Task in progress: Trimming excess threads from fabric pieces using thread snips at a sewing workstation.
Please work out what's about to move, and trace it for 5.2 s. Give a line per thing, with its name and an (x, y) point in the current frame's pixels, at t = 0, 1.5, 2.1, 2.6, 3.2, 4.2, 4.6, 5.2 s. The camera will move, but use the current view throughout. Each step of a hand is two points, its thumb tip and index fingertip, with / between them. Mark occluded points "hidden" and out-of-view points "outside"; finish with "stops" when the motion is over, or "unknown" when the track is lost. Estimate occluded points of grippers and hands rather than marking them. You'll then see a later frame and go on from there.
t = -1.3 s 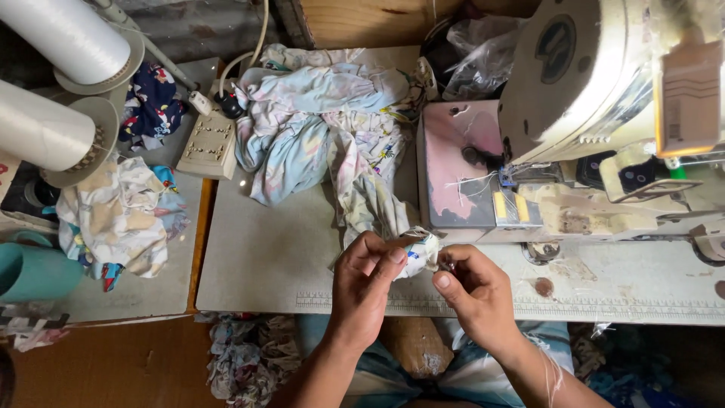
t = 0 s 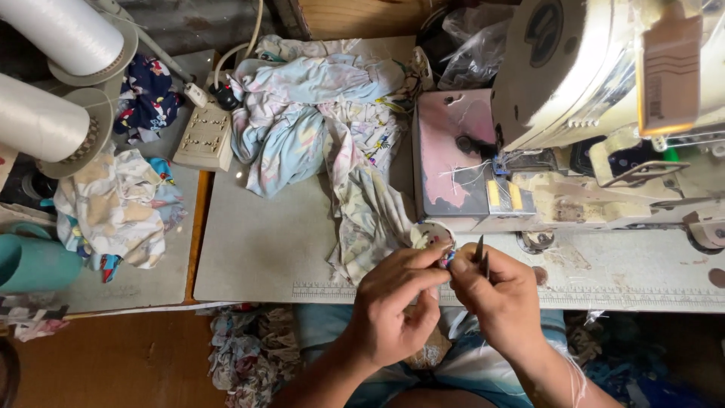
red-handled thread snips: (480, 260) (613, 260) (580, 258) (452, 317) (618, 264) (629, 267) stops
pale pastel garment with printed cuffs: (372, 221) (369, 229) (368, 228) (390, 228) (399, 241) (326, 243) (379, 258) (377, 261)
left hand: (433, 287)/(446, 271) (354, 266)/(345, 267) (375, 309)/(378, 293) (441, 339)/(440, 277) (476, 332)/(481, 303) (367, 236)/(376, 203) (438, 317)/(432, 316) (404, 318)/(396, 325)
right hand: (454, 267)/(452, 276) (602, 275)/(599, 250) (586, 270)/(569, 256) (448, 332)/(456, 314) (599, 270)/(607, 258) (480, 320)/(479, 325) (475, 314)/(452, 319) (466, 321)/(453, 322)

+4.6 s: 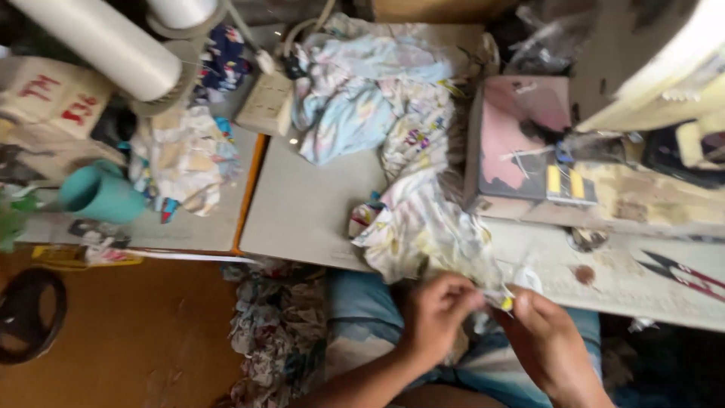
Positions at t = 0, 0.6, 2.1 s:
left hand: (479, 295)/(473, 294) (445, 291)/(437, 297) (453, 289)/(462, 281)
right hand: (517, 298)/(490, 302) (507, 303)/(492, 304) (501, 305)/(501, 288)

